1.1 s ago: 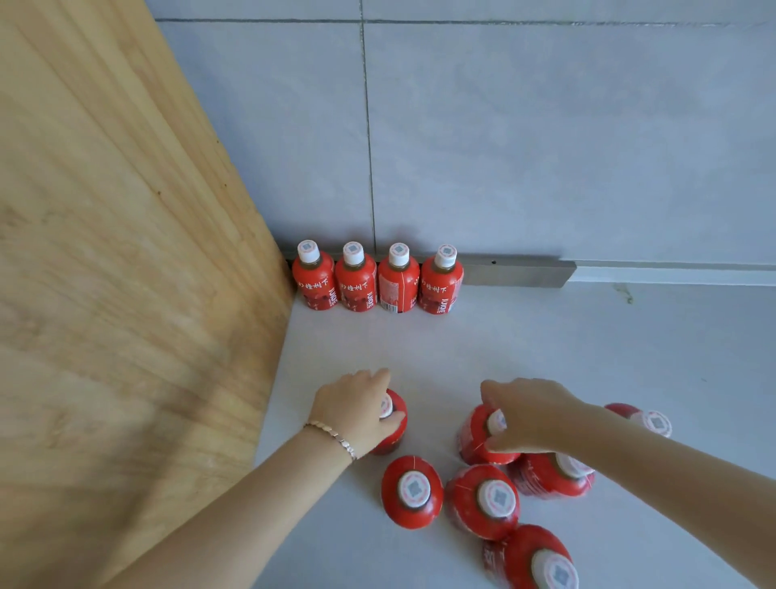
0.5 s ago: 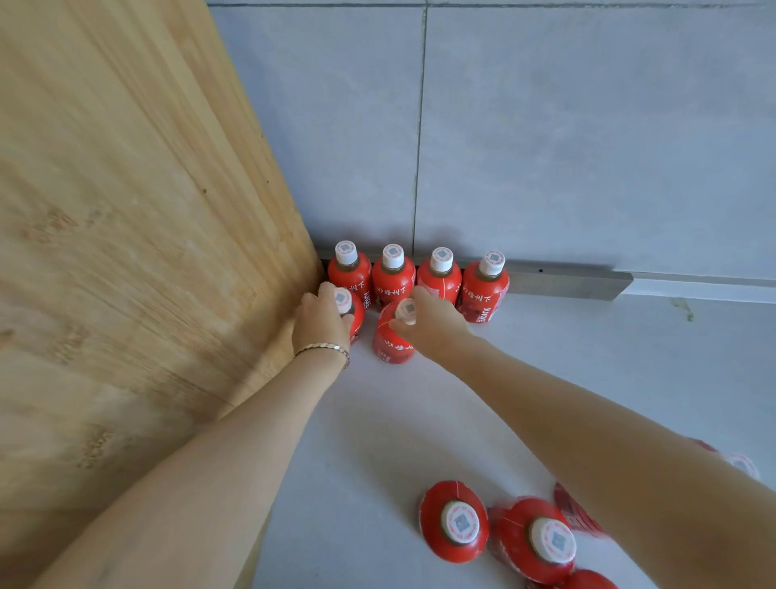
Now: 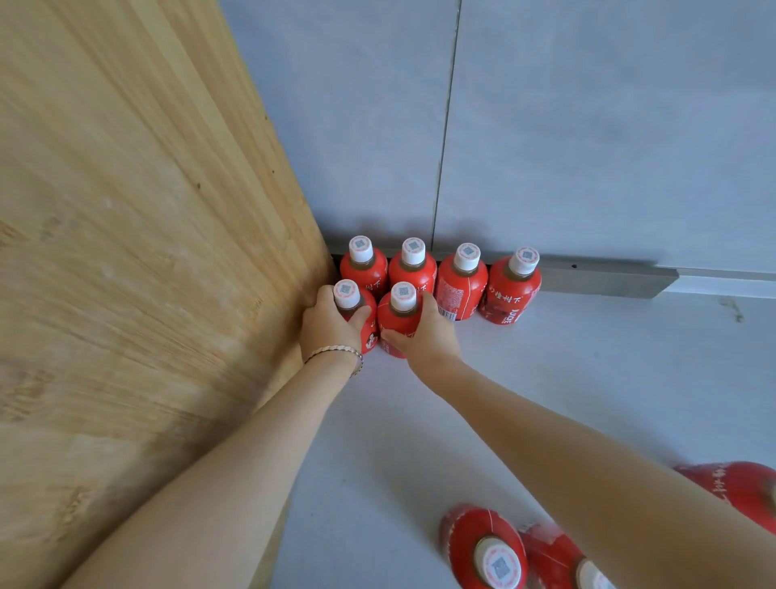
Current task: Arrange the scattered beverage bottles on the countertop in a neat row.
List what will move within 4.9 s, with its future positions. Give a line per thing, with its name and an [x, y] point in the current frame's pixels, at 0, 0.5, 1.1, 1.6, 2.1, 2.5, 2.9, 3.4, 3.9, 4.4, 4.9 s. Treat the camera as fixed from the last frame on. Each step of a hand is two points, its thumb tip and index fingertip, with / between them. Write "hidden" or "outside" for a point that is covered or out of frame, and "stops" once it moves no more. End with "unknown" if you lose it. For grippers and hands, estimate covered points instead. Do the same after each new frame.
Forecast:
red bottle with white cap: [400, 318] [407, 324] [413, 329] [413, 325] [401, 315] stops
red bottle with white cap: [483, 549] [483, 549] [481, 468] [452, 327] [464, 329] [465, 331] [463, 327] [465, 327] [464, 328] [455, 322] [455, 322]
red bottle with white cap: [560, 561] [560, 561] [560, 561] [560, 561] [560, 561] [560, 561] [560, 561] [560, 561] [560, 561] [580, 574] [412, 458]
red bottle with white cap: outside outside outside outside outside outside outside outside outside outside [592, 577]
red bottle with white cap: [640, 536] [640, 536] [640, 536] [640, 536] [640, 536] [632, 506] [504, 329] [506, 337] [510, 331] stops
left hand: [369, 306]/[342, 297] [381, 306]/[357, 276] [408, 309]/[410, 279] [413, 308]/[410, 273] [470, 337]/[457, 282] [478, 328]/[461, 301] [472, 325]/[459, 284] [472, 318]/[460, 276] [467, 327]/[460, 279] outside/[603, 544] [434, 448]/[411, 447]
right hand: [383, 329]/[415, 290] [443, 402]/[441, 382] [480, 451]/[481, 419] [444, 306]/[467, 295] [669, 484]/[643, 437] [660, 506]/[640, 466] [510, 313]/[524, 310] [498, 343]/[518, 274] [522, 356]/[541, 310] outside outside/[618, 563]

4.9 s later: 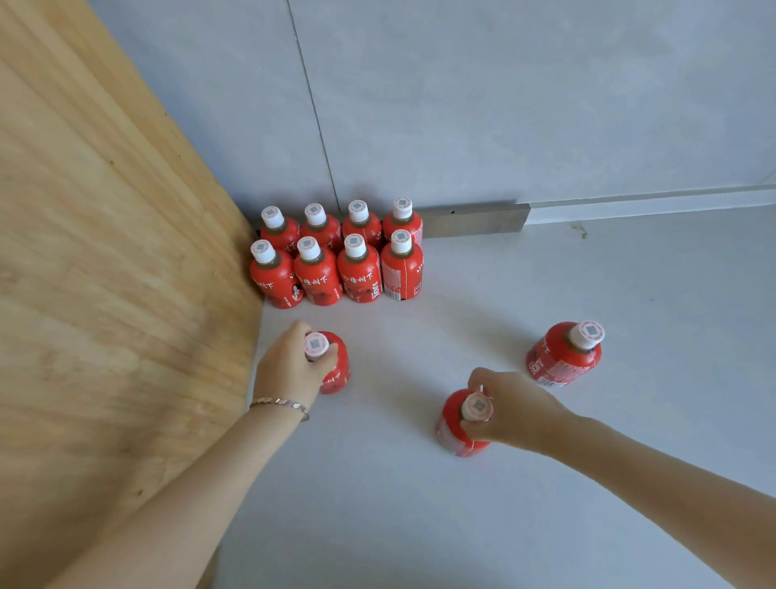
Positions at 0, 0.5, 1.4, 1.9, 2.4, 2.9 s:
red bottle with white cap: [324, 361] [292, 304] [280, 296] stops
red bottle with white cap: [464, 421] [362, 313] [344, 306] stops
red bottle with white cap: [564, 353] [564, 353] [564, 353] [524, 341] [375, 295] [380, 300]
left hand: [333, 345]/[316, 347] [304, 291]/[278, 292] [343, 298]/[336, 264] [342, 295]/[330, 280] [341, 293]/[331, 277] [329, 286]/[331, 254]
right hand: [463, 423]/[467, 397] [346, 303]/[366, 290] [471, 311]/[464, 304] [510, 317]/[520, 309] [371, 291]/[383, 269] [393, 347]/[405, 330]

